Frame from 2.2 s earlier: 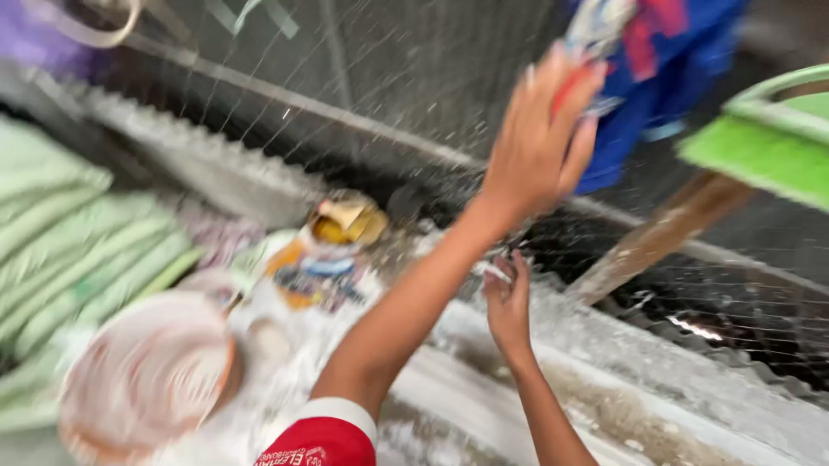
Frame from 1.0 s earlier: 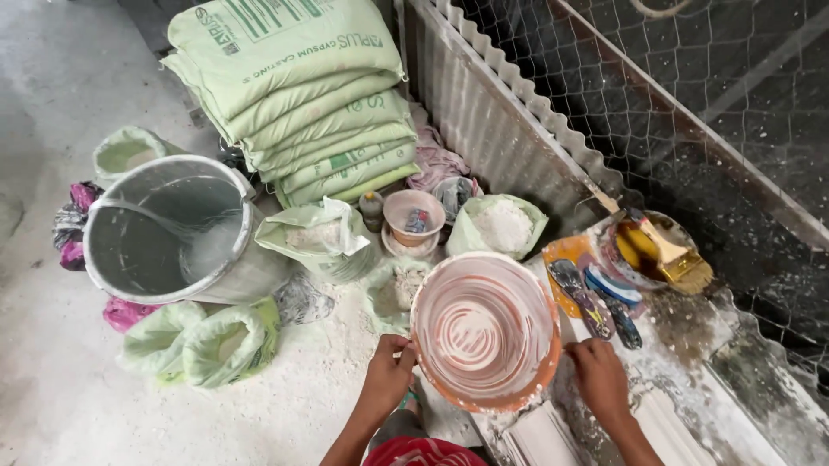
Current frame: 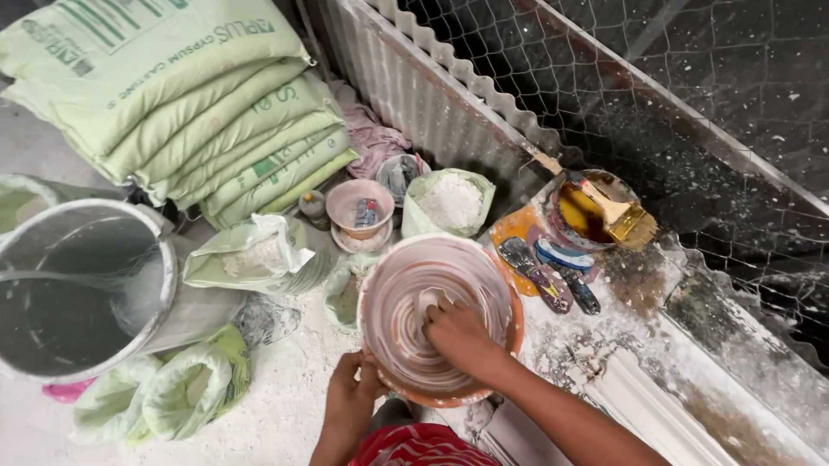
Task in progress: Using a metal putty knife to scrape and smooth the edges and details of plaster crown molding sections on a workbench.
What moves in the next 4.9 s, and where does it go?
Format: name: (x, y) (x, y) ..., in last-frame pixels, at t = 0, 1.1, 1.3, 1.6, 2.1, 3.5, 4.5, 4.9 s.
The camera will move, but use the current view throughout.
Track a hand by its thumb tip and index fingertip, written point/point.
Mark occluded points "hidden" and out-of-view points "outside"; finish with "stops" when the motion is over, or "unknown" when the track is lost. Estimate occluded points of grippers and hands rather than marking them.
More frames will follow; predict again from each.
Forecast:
orange plaster-coated mixing bucket: (440, 320) (433, 197) (436, 201) (449, 217) stops
metal putty knife with purple and yellow handle: (534, 273) (534, 273) (516, 273) (525, 278) (436, 339) (438, 382) (416, 377) (415, 378)
small flat plaster-covered scraper card: (429, 304) (439, 206) (438, 209) (447, 227) stops
left hand: (371, 357)/(378, 364) (414, 230)/(416, 230) (410, 232)/(411, 243) (430, 282)/(421, 265) (438, 357)/(430, 331) (443, 406)/(429, 371) (405, 377)/(398, 355) (406, 379)/(397, 355)
right hand: (442, 336)/(440, 332) (545, 321)/(554, 298) (533, 309)/(539, 290) (539, 311)/(545, 290) (447, 371)/(449, 348) (454, 400)/(460, 408) (424, 373)/(415, 384) (425, 376)/(419, 390)

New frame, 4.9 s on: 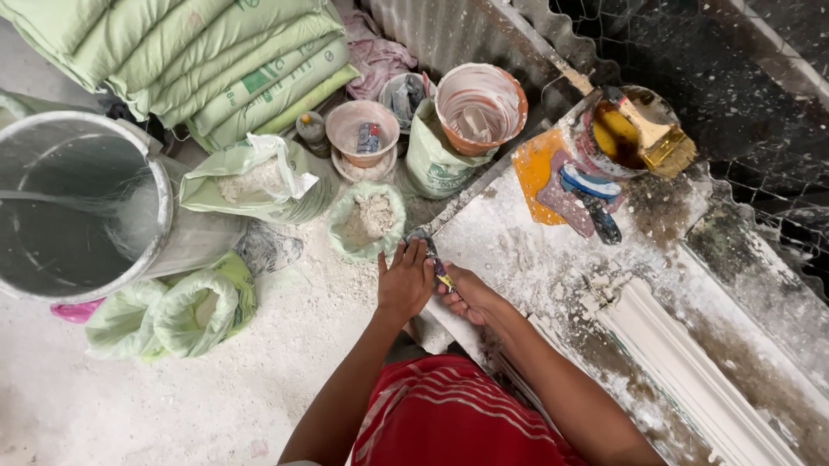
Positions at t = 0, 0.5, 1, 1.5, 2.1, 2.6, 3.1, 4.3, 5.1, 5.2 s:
metal putty knife with purple and yellow handle: (437, 264) (458, 300) (432, 293) (389, 288) (405, 211) (446, 314) (554, 400) (550, 376) (558, 364) (545, 350)
left hand: (428, 264)/(420, 243) (454, 304)/(444, 278) (433, 301)/(446, 303) (381, 307)/(374, 295) (401, 222)/(391, 216) (437, 314)/(447, 314) (536, 382)/(540, 373) (523, 374)/(530, 356) (532, 361)/(538, 344) (523, 347)/(527, 330)
right hand: (446, 263)/(439, 276) (473, 308)/(462, 317) (435, 353)/(439, 307) (470, 341)/(468, 322) (452, 318)/(453, 301) (483, 370)/(487, 355) (552, 423)/(561, 379) (561, 400)/(552, 375) (570, 389)/(560, 359) (558, 375)/(551, 348)

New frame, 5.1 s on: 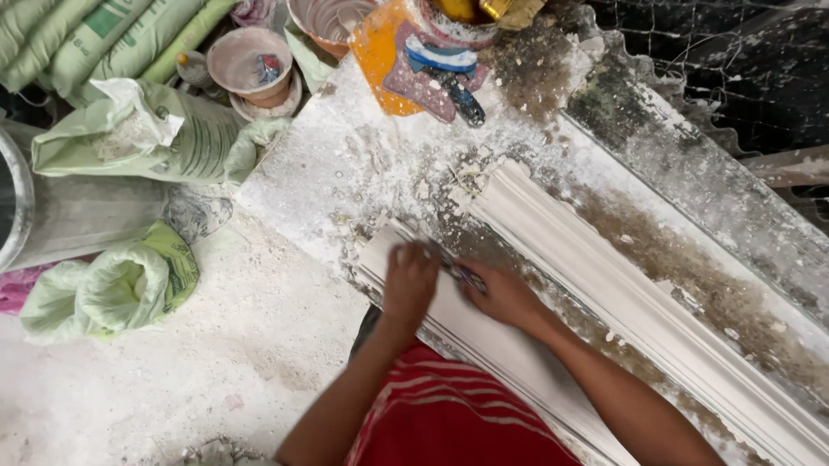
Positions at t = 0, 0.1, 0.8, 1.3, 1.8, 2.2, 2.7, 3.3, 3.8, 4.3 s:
metal putty knife with purple and yellow handle: (453, 267) (434, 253) (455, 275) (437, 268) (376, 220) (338, 175) (337, 200) (330, 142) (444, 261) (412, 269)
left hand: (425, 268)/(431, 249) (409, 253)/(411, 235) (429, 273)/(433, 259) (411, 266)/(417, 258) (359, 230)/(342, 203) (346, 184)/(354, 188) (342, 235)/(325, 205) (334, 149)/(338, 148) (414, 277)/(423, 248) (389, 255)/(398, 244)
right hand: (461, 288)/(453, 260) (443, 275)/(439, 249) (464, 297)/(457, 270) (446, 289)/(442, 264) (387, 249)/(390, 217) (381, 272)/(380, 220) (475, 310)/(475, 295) (462, 369)/(466, 353) (488, 422)/(491, 409) (512, 458)/(530, 455)

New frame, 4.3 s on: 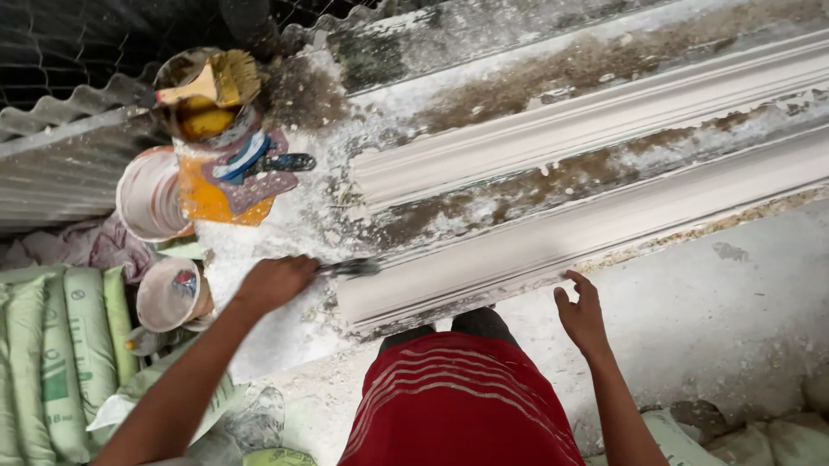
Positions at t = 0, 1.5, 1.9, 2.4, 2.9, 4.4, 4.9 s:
metal putty knife with purple and yellow handle: (337, 269) (522, 204) (490, 208) (642, 167) (746, 133) outside outside
left hand: (309, 279)/(309, 267) (498, 208)/(495, 204) (466, 212)/(465, 202) (621, 168)/(611, 164) (727, 138)/(713, 130) outside outside
right hand: (556, 290)/(568, 274) (572, 264)/(584, 242) (565, 261)/(578, 239) (685, 255)/(694, 230) (824, 232)/outside outside outside

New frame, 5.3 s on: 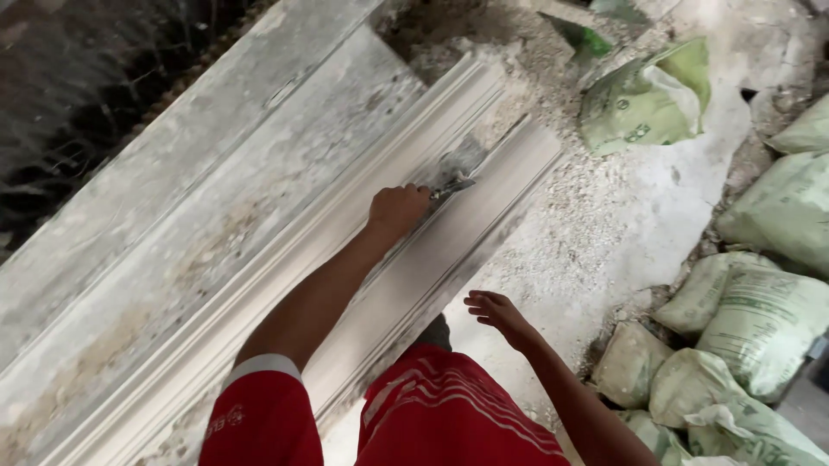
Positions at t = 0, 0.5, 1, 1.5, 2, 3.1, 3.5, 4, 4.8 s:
metal putty knife with purple and yellow handle: (447, 189) (507, 150) (507, 107) (387, 101) (403, 75) (491, 229) (462, 287) (366, 439) outside
left hand: (416, 205)/(415, 200) (485, 159)/(483, 165) (501, 123)/(485, 113) (378, 105)/(380, 117) (401, 92)/(401, 82) (503, 270)/(467, 250) (438, 357)/(436, 349) outside outside
right hand: (478, 297)/(469, 294) (534, 264)/(524, 259) (565, 239)/(551, 235) (568, 223)/(556, 222) (557, 216)/(543, 214) (501, 254)/(480, 256) (474, 298)/(463, 302) (372, 444)/(370, 440) outside

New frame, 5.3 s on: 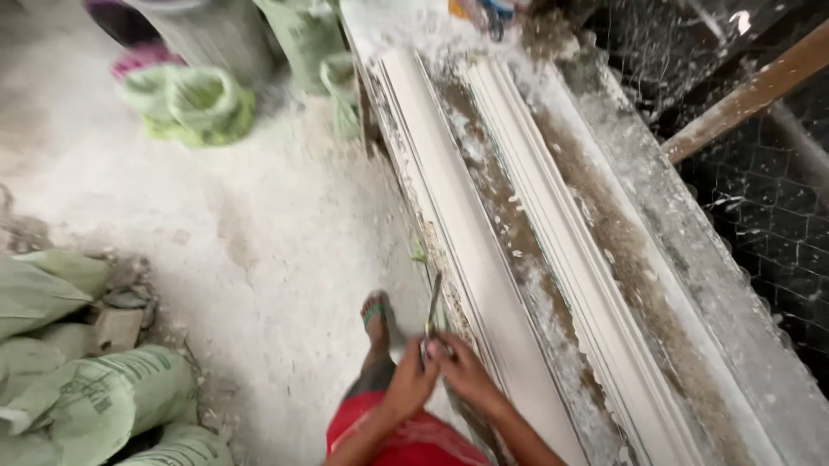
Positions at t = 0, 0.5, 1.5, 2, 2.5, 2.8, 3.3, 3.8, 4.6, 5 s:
metal putty knife with purple and yellow handle: (431, 320) (380, 159) (377, 101) (366, 88) (372, 94) (380, 105) (382, 112) (380, 106) (347, 121) (334, 99)
left hand: (436, 356)/(429, 337) (376, 187)/(370, 164) (377, 130)/(370, 109) (367, 113)/(363, 95) (370, 122)/(366, 101) (376, 134)/(374, 115) (374, 138)/(372, 123) (377, 135)/(375, 115) (330, 127)/(332, 105) (308, 91)/(323, 98)
right hand: (436, 361)/(431, 354) (435, 223)/(442, 212) (410, 158)/(433, 133) (404, 157)/(436, 130) (404, 158)/(439, 133) (406, 155)/(442, 132) (407, 161)/(443, 137) (408, 161)/(444, 135) (384, 209)/(391, 210) (361, 252)/(369, 258)

